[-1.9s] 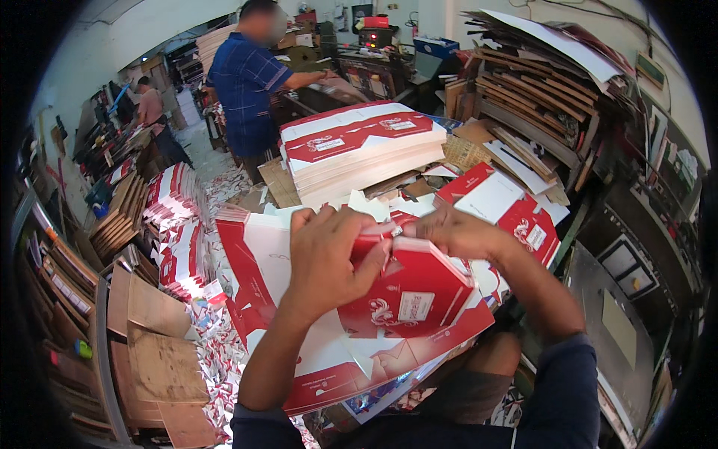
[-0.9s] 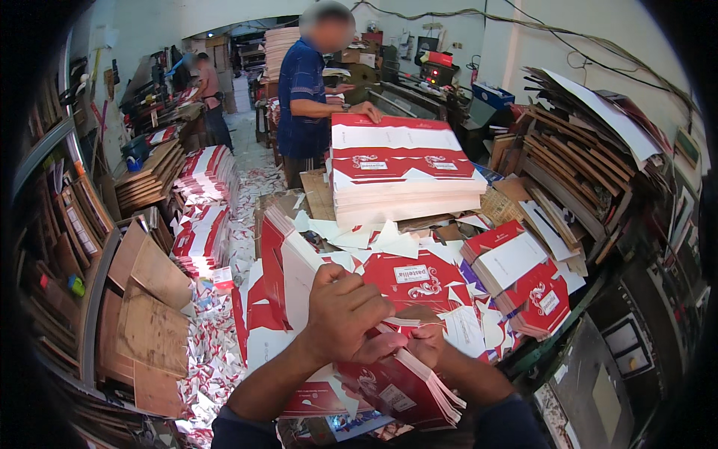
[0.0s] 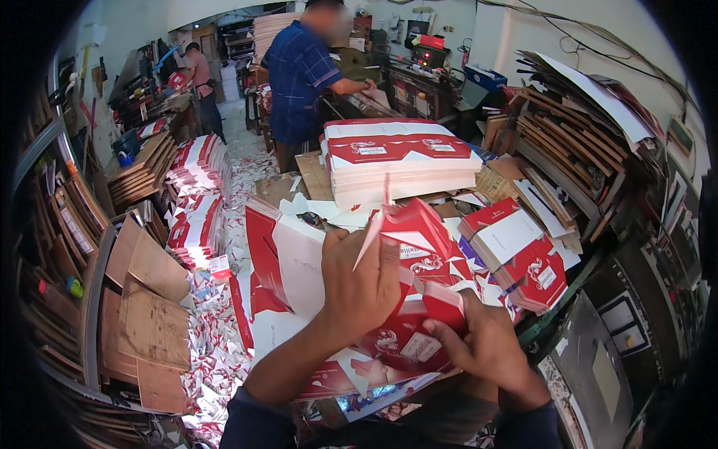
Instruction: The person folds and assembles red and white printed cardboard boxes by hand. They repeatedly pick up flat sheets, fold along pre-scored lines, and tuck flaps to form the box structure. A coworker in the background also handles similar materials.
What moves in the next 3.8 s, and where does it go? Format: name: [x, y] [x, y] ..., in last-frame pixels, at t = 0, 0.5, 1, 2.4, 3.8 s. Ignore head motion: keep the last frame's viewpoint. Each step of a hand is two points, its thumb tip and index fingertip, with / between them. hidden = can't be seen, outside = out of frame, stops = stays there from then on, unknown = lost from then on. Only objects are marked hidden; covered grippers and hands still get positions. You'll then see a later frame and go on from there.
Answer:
stack of red and white box blanks: [353, 292] [363, 297] [356, 290] [342, 297] [329, 270]
bunch of red and white cardboard offcuts: [402, 227] [238, 168] [200, 234] hidden hidden
left hand: [393, 239]/[388, 232] [250, 180]/[256, 186] [221, 232]/[204, 221] [283, 258]/[274, 226] [272, 263]/[246, 238]
right hand: [429, 337]/[451, 307] [429, 322]/[456, 307] [434, 319]/[455, 304] [433, 282]/[428, 275] [396, 254]/[400, 236]

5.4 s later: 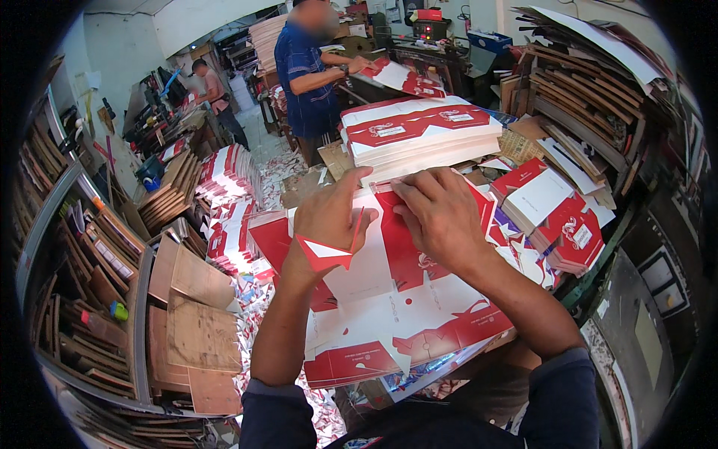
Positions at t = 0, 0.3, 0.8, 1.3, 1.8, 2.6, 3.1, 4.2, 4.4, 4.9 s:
left hand: [376, 212]/[365, 175] [375, 216]/[362, 186] [381, 211]/[371, 189] [389, 212]/[374, 196] [390, 211]/[379, 189] [385, 220]/[370, 207] [380, 208]/[366, 209] [382, 224]/[370, 217] [385, 232]/[383, 221] [370, 216]/[366, 171]
right hand: [407, 208]/[400, 185] [403, 211]/[401, 186] [401, 208]/[399, 190] [397, 199]/[395, 187] [392, 198]/[391, 186] [400, 213]/[398, 199] [399, 211]/[399, 198] [401, 202]/[396, 188] [408, 213]/[398, 197] [388, 219]/[397, 205]

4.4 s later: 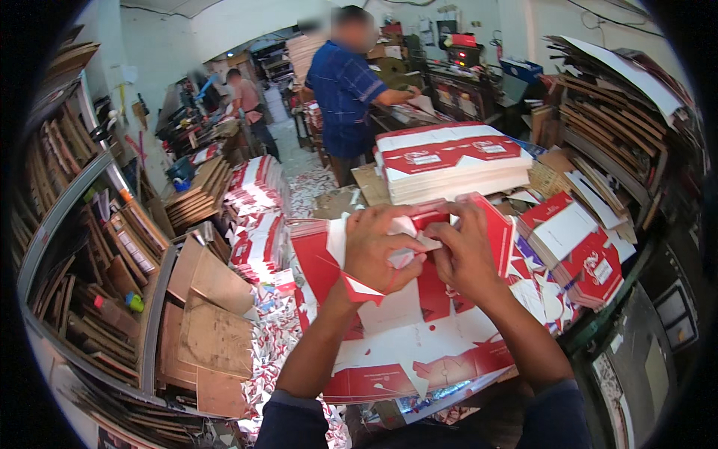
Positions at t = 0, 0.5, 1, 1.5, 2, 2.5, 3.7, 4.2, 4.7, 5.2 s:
left hand: [419, 260]/[419, 249] [406, 243]/[407, 201] [412, 240]/[415, 197] [413, 244]/[407, 203] [424, 256]/[409, 212] [429, 254]/[415, 235] [421, 249]/[414, 247] [422, 244]/[415, 241] [420, 252]/[419, 239] [416, 256]/[415, 245]
right hand: [443, 244]/[435, 228] [423, 248]/[433, 235] [441, 239]/[445, 235] [398, 230]/[403, 184] [443, 242]/[437, 219] [442, 250]/[440, 231] [442, 260]/[442, 251] [447, 249]/[451, 249] [426, 250]/[431, 229] [424, 256]/[430, 235]

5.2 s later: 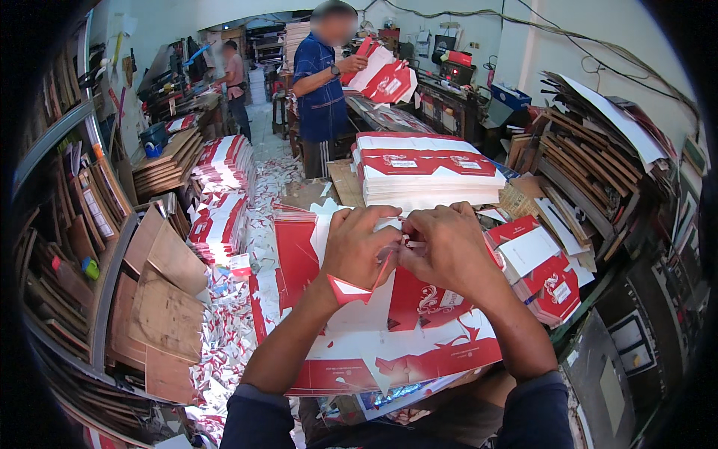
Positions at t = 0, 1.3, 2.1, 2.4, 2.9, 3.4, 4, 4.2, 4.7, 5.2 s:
stack of red and white box blanks: [384, 275] [397, 274] [394, 283] [394, 290] [389, 278] [386, 287] [403, 288] [398, 288] [397, 291] [371, 310]
left hand: [394, 252]/[395, 241] [378, 260]/[373, 252] [383, 264]/[361, 213] [348, 267]/[311, 198] [318, 276]/[305, 250] [369, 283]/[337, 225] [396, 273]/[393, 246] [400, 271]/[397, 246] [395, 277]/[398, 254] [411, 311]/[400, 293]
right hand: [404, 252]/[412, 233] [425, 256]/[431, 240] [425, 268]/[429, 242] [475, 285]/[490, 233] [477, 290]/[491, 269] [463, 297]/[476, 274] [429, 278]/[433, 246] [429, 279]/[433, 255] [435, 268]/[430, 280] [401, 319]/[388, 305]

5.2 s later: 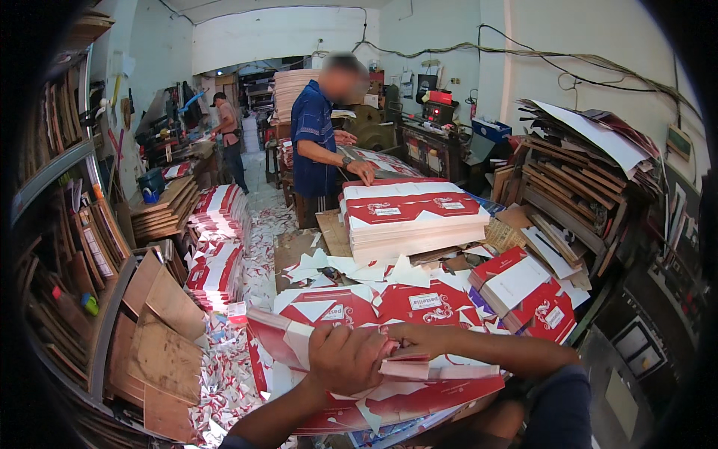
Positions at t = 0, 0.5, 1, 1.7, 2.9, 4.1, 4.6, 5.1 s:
stack of red and white box blanks: [353, 354] [348, 347] [364, 338] [373, 272] [378, 294] [370, 302] [375, 326] [403, 352]
bunch of red and white cardboard offcuts: hidden [390, 337] [548, 212] hidden hidden hidden hidden hidden
left hand: [390, 353]/[377, 337] [380, 341]/[375, 334] [380, 322]/[379, 312] [291, 259]/[294, 253] [328, 326]/[325, 314] [284, 322]/[271, 302] [283, 339]/[272, 324] [442, 313]/[440, 304]
right hand: [385, 361]/[372, 349] [386, 344]/[395, 345] [560, 240]/[568, 205] [430, 327]/[456, 287] [417, 331]/[426, 312] [441, 321]/[467, 287] [425, 340]/[435, 334] [431, 340]/[431, 336]

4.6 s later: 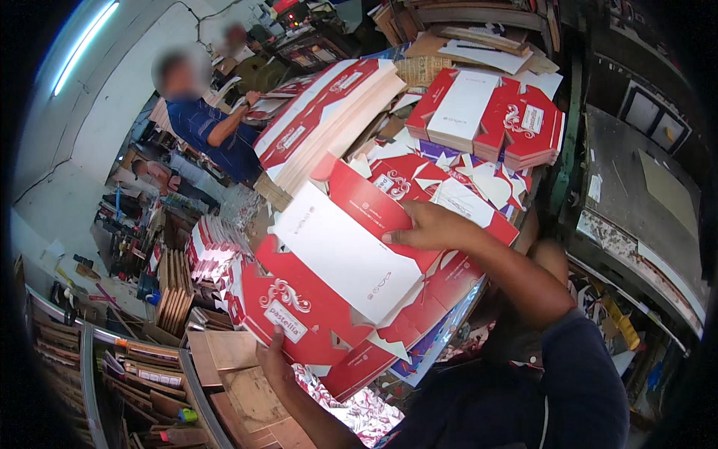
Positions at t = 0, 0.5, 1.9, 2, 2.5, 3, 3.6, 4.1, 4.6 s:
stack of red and white box blanks: [337, 258] [372, 270] [353, 264] [353, 263] [350, 261] [344, 265] [348, 267] [350, 260] [364, 261]
left hand: [280, 327]/[270, 319] [376, 207]/[372, 196] [386, 181]/[378, 212] [386, 182]/[377, 212] [387, 193]/[387, 200] [427, 223]/[409, 217] [432, 228]/[414, 225] [427, 220]/[417, 222] [432, 227]/[421, 231]
right hand: [386, 242]/[402, 222] [392, 237]/[399, 228] [420, 213]/[418, 221] [419, 216]/[419, 223] [417, 222]/[417, 230] [426, 217]/[424, 230] [436, 218]/[434, 229] [428, 216]/[423, 224] [427, 220]/[421, 233]

